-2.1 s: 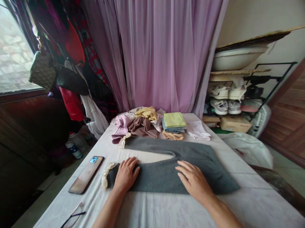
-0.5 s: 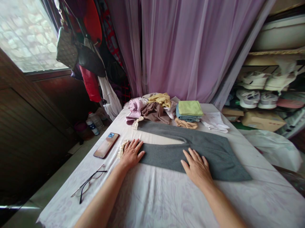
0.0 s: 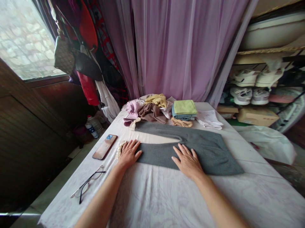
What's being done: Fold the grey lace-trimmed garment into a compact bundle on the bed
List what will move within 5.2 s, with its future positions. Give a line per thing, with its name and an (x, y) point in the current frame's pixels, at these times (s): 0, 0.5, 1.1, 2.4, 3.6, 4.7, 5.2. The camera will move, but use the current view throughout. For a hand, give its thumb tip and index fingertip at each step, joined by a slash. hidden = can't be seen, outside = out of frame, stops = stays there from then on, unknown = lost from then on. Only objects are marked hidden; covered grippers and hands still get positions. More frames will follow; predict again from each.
grey lace-trimmed leggings: (174, 149) (174, 149) (174, 149) (174, 149) (174, 149) (179, 149) (177, 133)
left hand: (141, 151)/(140, 142) (140, 150)/(138, 142) (139, 149)/(137, 141) (139, 149)/(138, 141) (140, 149)/(138, 141) (128, 155)/(135, 150) (136, 122)/(136, 122)
right hand: (174, 156)/(174, 148) (196, 154)/(197, 148) (191, 151)/(191, 144) (184, 139)/(182, 133) (182, 141)/(180, 138) (227, 168)/(218, 160) (213, 129)/(211, 128)

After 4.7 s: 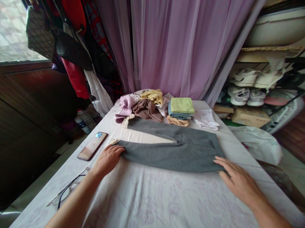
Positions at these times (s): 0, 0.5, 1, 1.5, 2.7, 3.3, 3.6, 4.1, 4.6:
grey lace-trimmed leggings: (173, 149) (172, 133) (171, 135) (172, 133) (170, 141) (170, 140) (171, 140) (170, 143) (169, 143)
left hand: (118, 156)/(126, 150) (128, 119)/(129, 119) unknown
right hand: (221, 171)/(212, 163) (209, 130)/(207, 129) (204, 134)/(202, 132) (210, 133)/(206, 130) (206, 147)/(201, 146) (197, 157)/(194, 157) (194, 149)/(191, 151) (172, 133)/(170, 132) (177, 138)/(176, 138)

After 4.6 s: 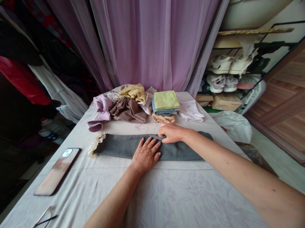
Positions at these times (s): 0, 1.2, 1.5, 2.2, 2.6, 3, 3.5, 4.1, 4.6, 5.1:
left hand: (160, 154)/(161, 143) (160, 155)/(161, 144) (159, 155)/(161, 144) (159, 155)/(161, 145) (140, 159)/(139, 145) (106, 155)/(112, 147) (99, 157)/(107, 150) (123, 156)/(124, 153) (122, 154)/(123, 153) (134, 147)/(133, 141)
right hand: (164, 140)/(163, 140) (154, 128)/(158, 128) (155, 123)/(157, 124) (173, 141)/(173, 132) (175, 142)/(174, 134) (175, 141)/(174, 134) (177, 142)/(174, 136) (213, 143)/(212, 146) (211, 147)/(212, 146) (190, 143)/(190, 134)

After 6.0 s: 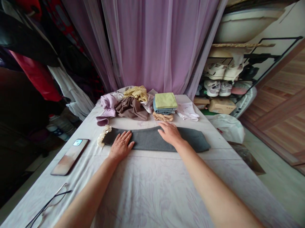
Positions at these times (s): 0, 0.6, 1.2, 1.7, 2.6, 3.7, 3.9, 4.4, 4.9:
left hand: (133, 142)/(133, 134) (132, 143)/(131, 132) (131, 143)/(130, 140) (119, 140)/(119, 138) (104, 142)/(102, 139) (128, 144)/(121, 133) (127, 143)/(120, 133) (124, 141)/(122, 133) (129, 142)/(128, 133)
right hand: (159, 130)/(157, 125) (142, 137)/(141, 138) (130, 133)/(130, 132) (129, 132)/(130, 132) (128, 132)/(130, 133) (131, 128)/(131, 129) (129, 139)/(126, 135) (137, 141)/(136, 134) (140, 140)/(140, 133)

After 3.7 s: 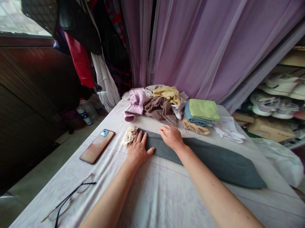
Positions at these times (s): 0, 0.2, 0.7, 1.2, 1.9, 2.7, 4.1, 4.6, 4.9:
grey lace-trimmed leggings: (184, 151) (184, 151) (184, 151) (184, 151) (184, 151) (184, 151) (187, 154) (191, 156) (190, 153)
left hand: (153, 148)/(146, 134) (152, 147)/(145, 133) (149, 143)/(148, 133) (154, 146)/(153, 135) (154, 144)/(151, 136) (151, 146)/(148, 137) (127, 134)/(125, 137) (131, 135)/(128, 129) (150, 141)/(149, 134)
right hand: (159, 131)/(158, 131) (155, 142)/(151, 137) (164, 147)/(162, 138) (167, 147)/(167, 138) (178, 160)/(175, 150) (178, 162)/(175, 151) (179, 163)/(177, 152) unknown

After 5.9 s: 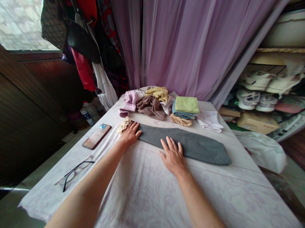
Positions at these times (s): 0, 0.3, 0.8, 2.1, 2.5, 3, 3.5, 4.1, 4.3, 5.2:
right hand: (161, 151)/(161, 140) (160, 152)/(160, 142) (172, 152)/(173, 144) (185, 141)/(187, 136) (186, 141)/(190, 136) (197, 140)/(197, 139) (196, 138)/(194, 135) (199, 144)/(194, 143) (200, 141)/(196, 142) (197, 132)/(196, 134)

